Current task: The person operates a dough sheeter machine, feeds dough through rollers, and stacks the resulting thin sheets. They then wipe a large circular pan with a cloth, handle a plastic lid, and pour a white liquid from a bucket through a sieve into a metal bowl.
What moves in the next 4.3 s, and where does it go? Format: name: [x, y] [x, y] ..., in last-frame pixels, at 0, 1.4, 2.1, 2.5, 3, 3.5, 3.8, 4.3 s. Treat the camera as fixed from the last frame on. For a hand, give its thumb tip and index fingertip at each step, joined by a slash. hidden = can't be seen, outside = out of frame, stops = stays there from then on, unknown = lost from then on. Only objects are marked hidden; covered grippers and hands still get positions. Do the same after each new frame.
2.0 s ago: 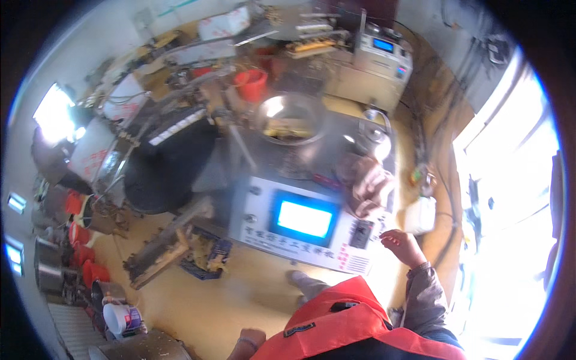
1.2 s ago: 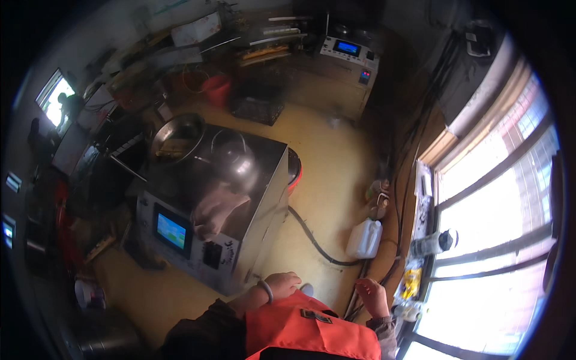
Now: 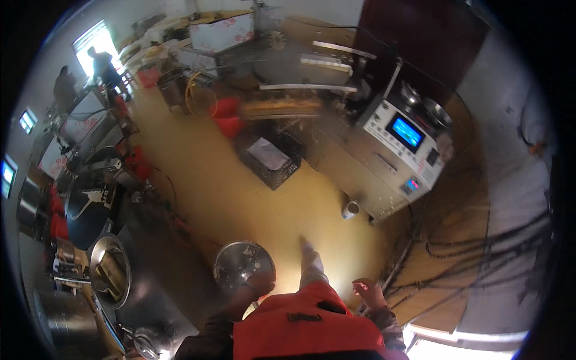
left hand: [272, 285]/[272, 282] [173, 132]/[174, 135] [139, 101]/[139, 104] [135, 84]/[136, 86] [132, 81]/[133, 83] [145, 70]/[146, 71] [156, 65]/[157, 67] [160, 60]/[159, 61]
right hand: [356, 285]/[354, 283] [191, 91]/[192, 93] [154, 76]/[154, 78] [153, 70]/[154, 72] [150, 63]/[151, 65] [167, 59]/[169, 62] [174, 59]/[175, 65] [175, 59]/[175, 59]

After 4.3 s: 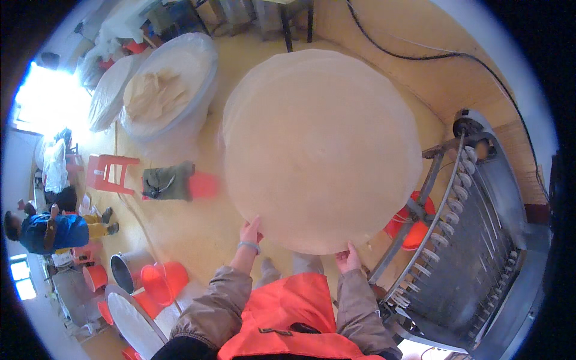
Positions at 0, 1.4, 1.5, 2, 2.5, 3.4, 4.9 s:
bunch of large thin round dough sheets: [321, 153] [341, 150] [341, 147] [335, 145] [336, 146] [341, 142] [330, 136]
left hand: [258, 219]/[257, 222] [294, 202]/[292, 206] [290, 195]/[288, 201] [273, 185]/[267, 187] [279, 186]/[272, 189] [292, 170]/[282, 165] [265, 166]/[254, 163]
right hand: [350, 241]/[347, 241] [388, 221]/[385, 219] [384, 220]/[381, 220] [366, 227]/[365, 230] [363, 231]/[361, 233] [361, 222]/[351, 222] [349, 209]/[346, 209]

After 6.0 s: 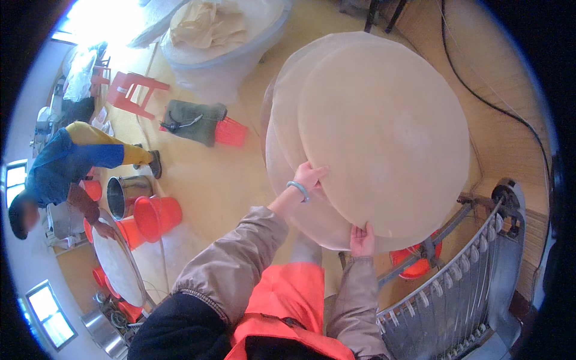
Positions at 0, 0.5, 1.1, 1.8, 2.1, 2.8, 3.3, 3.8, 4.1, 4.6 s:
bunch of large thin round dough sheets: [383, 140] [392, 145] [402, 125] [385, 121] [377, 128] [372, 123] [377, 122] [378, 119] [385, 119] [366, 129]
left hand: [328, 166]/[325, 165] [350, 155]/[342, 144] [364, 133]/[356, 122] [309, 147]/[303, 134] [239, 60]/[234, 63] [310, 157]/[312, 159] [318, 164]/[311, 152] [318, 158]/[312, 150] [324, 143]/[317, 125] [298, 160]/[292, 147]
right hand: [370, 224]/[367, 222] [406, 229]/[399, 222] [436, 219]/[432, 213] [397, 219]/[393, 214] [383, 215]/[380, 211] [391, 214]/[388, 211] [392, 215]/[385, 208] [413, 210]/[410, 207] [437, 215]/[440, 210] [383, 215]/[390, 214]

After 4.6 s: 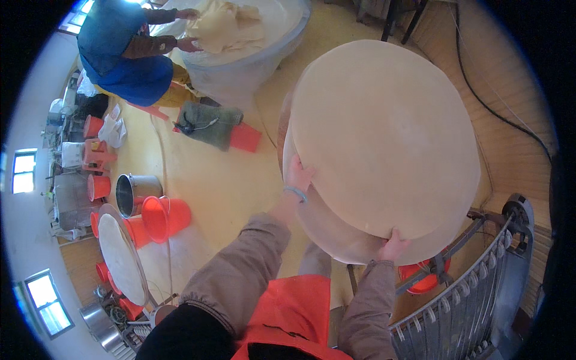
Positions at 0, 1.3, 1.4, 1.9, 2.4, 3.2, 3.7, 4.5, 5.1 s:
bunch of large thin round dough sheets: [383, 140] [388, 133] [391, 133] [394, 132] [447, 103] [382, 165] [380, 165] [380, 166] [388, 166]
left hand: [314, 169]/[308, 156] [323, 158]/[322, 156] [325, 152]/[325, 150] [328, 146]/[325, 141] [393, 19]/[393, 26] [310, 200]/[307, 192] [298, 184]/[295, 182] [298, 188]/[288, 185] [317, 177]/[310, 163]
right hand: [396, 229]/[403, 228] [392, 227]/[389, 228] [393, 228]/[388, 230] [412, 222]/[410, 220] [509, 166]/[506, 162] [385, 264]/[390, 259] [368, 262]/[369, 260] [364, 261]/[360, 258] [377, 263]/[375, 261]

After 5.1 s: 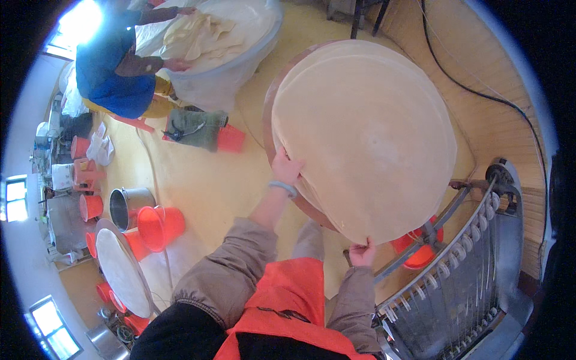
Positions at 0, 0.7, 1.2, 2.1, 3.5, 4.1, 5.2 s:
bunch of large thin round dough sheets: [365, 144] [366, 143] [372, 142] [385, 133] [378, 120] [381, 140] [468, 133]
left hand: [302, 159]/[295, 148] [301, 154]/[298, 151] [311, 148]/[305, 140] [330, 130]/[327, 132] [334, 129]/[329, 121] [330, 135]/[325, 128] [463, 32]/[460, 37]
right hand: [370, 237]/[367, 235] [377, 234]/[377, 235] [380, 232]/[378, 226] [387, 240]/[395, 227] [409, 225]/[407, 222] [403, 230]/[403, 229] [486, 221]/[484, 214]

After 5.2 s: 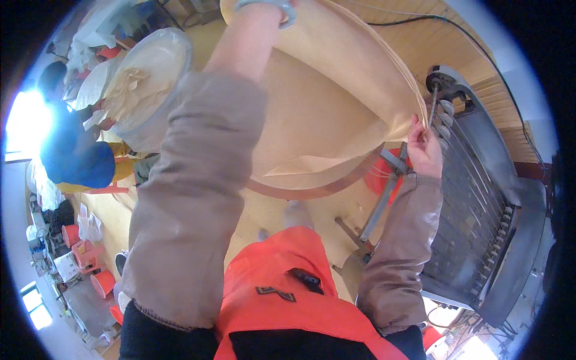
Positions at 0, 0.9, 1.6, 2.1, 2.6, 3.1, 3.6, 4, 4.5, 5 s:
bunch of large thin round dough sheets: [347, 58] [345, 65] [303, 90] [297, 105] [296, 107] [298, 109] [297, 108] [299, 108] [297, 106] [292, 103]
left hand: outside outside/[315, 4] [236, 103]/[230, 88] [247, 145]/[245, 140] [247, 146]/[245, 146] [241, 141]/[235, 136] [239, 136]/[232, 136] [239, 137]/[234, 138] [237, 133]/[234, 136] [238, 133]/[233, 133]
right hand: [425, 123]/[420, 118] [414, 127]/[410, 123] [367, 154]/[372, 147] [340, 184]/[348, 178] [341, 184]/[346, 181] [341, 192]/[344, 192] [336, 191]/[336, 191] [336, 193]/[340, 194] [337, 191]/[337, 192] [333, 172]/[341, 175]

